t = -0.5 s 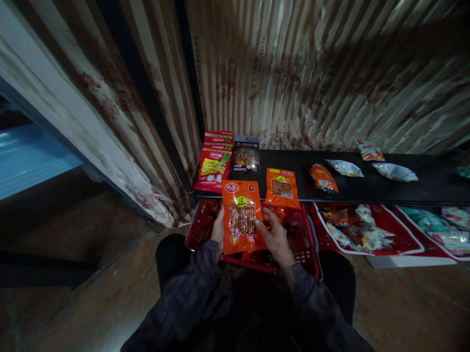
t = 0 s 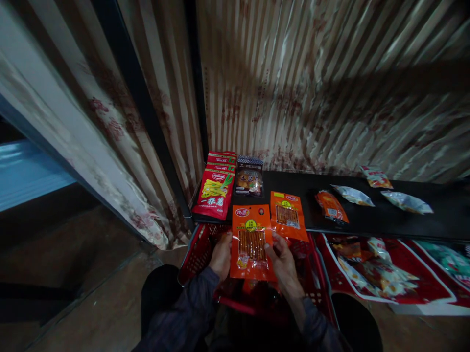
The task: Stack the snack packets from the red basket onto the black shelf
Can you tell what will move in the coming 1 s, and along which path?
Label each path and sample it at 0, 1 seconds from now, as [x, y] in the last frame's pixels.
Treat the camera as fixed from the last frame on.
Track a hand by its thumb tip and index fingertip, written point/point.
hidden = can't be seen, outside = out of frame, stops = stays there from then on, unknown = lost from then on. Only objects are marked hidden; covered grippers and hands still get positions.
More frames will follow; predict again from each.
orange spicy-stick snack packet: [251, 242] [259, 229]
left hand: [236, 233]/[240, 234] [247, 229]/[249, 227]
right hand: [266, 243]/[268, 233] [271, 230]/[275, 222]

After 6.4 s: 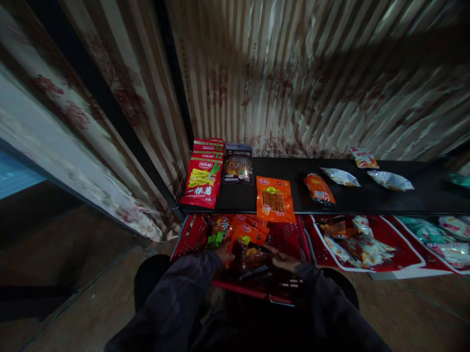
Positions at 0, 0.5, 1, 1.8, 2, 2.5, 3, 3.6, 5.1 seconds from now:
dark brown potato-slice packet with checkered top: [254, 260] [255, 250] [245, 245] [242, 212] [242, 205] [242, 201] [246, 196] [242, 193] [244, 180]
right hand: [273, 262]/[261, 247] [262, 244]/[261, 231] [258, 233]/[252, 235] [256, 198]/[253, 198] [255, 190]/[253, 192] [255, 185]/[255, 189] [257, 180]/[258, 186] [255, 178]/[253, 182] [256, 194]/[258, 190]

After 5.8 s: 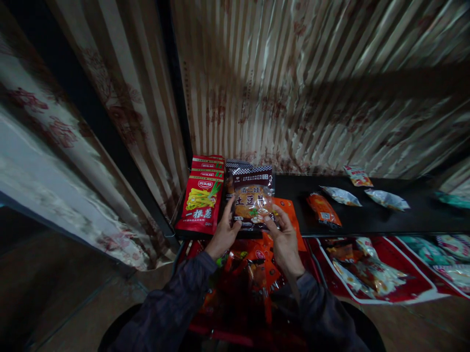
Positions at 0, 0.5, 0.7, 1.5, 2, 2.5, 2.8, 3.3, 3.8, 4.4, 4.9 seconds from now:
dark brown potato-slice packet with checkered top: [253, 200] [245, 194] [243, 198] [237, 204] [241, 211] [243, 213] [243, 214] [241, 213] [242, 213] [251, 235] [252, 243]
left hand: [244, 221]/[233, 197] [241, 218]/[238, 200] [231, 206]/[241, 202] [221, 201]/[237, 199] [223, 203]/[239, 202] [224, 202]/[237, 204] [221, 202]/[236, 203] [217, 202]/[231, 202] [230, 206]/[235, 202] [225, 203]/[227, 202] [235, 216]/[231, 220]
right hand: [266, 217]/[271, 207] [254, 217]/[259, 204] [248, 222]/[247, 208] [240, 244]/[242, 236] [242, 242]/[243, 243] [242, 247]/[245, 248] [242, 248]/[244, 251] [263, 235]/[266, 241] [266, 237]/[270, 243] [283, 245]/[286, 247] [287, 246]/[292, 250]

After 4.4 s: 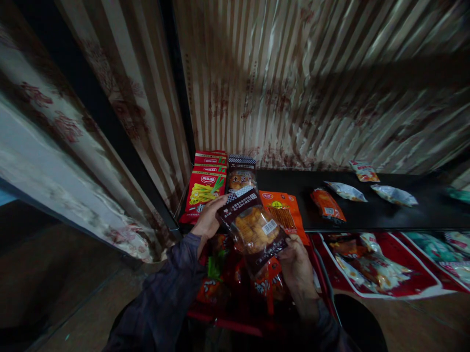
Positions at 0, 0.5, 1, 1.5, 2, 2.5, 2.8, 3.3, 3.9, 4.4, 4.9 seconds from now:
dark brown potato-slice packet with checkered top: [253, 229] [254, 237] [256, 235] [257, 219] [255, 216] [245, 208] [253, 206] [268, 206] [258, 211] [251, 221] [246, 216]
left hand: [228, 197]/[230, 196] [237, 210]/[234, 214] [238, 208]/[236, 211] [239, 208]/[242, 212] [237, 203]/[244, 215] [240, 200]/[249, 205] [249, 210]/[253, 200] [249, 217]/[247, 209] [248, 214]/[247, 214] [241, 207]/[242, 215] [235, 204]/[235, 214]
right hand: [286, 239]/[289, 241] [290, 240]/[295, 243] [294, 236]/[297, 241] [290, 230]/[292, 235] [282, 234]/[280, 220] [246, 252]/[257, 219] [255, 241]/[263, 214] [274, 224]/[277, 212] [268, 227]/[271, 222] [266, 226]/[265, 221] [261, 223]/[261, 220]

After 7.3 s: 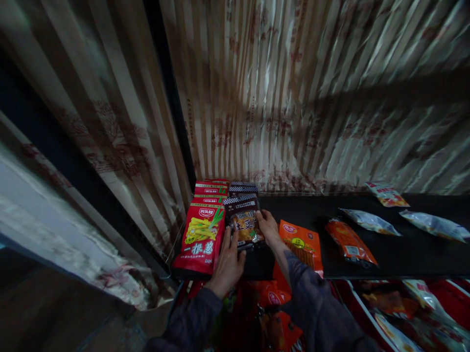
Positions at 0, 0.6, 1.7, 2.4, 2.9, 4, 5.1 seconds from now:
dark brown potato-slice packet with checkered top: [245, 222] [244, 222] [245, 221] [250, 230] stops
left hand: [240, 251]/[237, 230] [240, 229]/[231, 213] [246, 229]/[238, 213] [251, 241]/[241, 223] [249, 241]/[240, 221] [244, 241]/[238, 222] [245, 242]/[236, 223]

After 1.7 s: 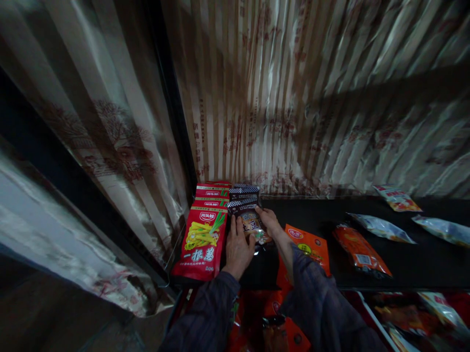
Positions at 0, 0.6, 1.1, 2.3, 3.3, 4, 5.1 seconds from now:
dark brown potato-slice packet with checkered top: [248, 226] [253, 235] [252, 232] [251, 234] [251, 236] [253, 239] [251, 241]
left hand: [249, 234]/[240, 217] [254, 247]/[244, 227] [252, 246]/[243, 225] [247, 247]/[241, 226] [247, 248]/[239, 228] [242, 249]/[241, 227] [242, 247]/[242, 227]

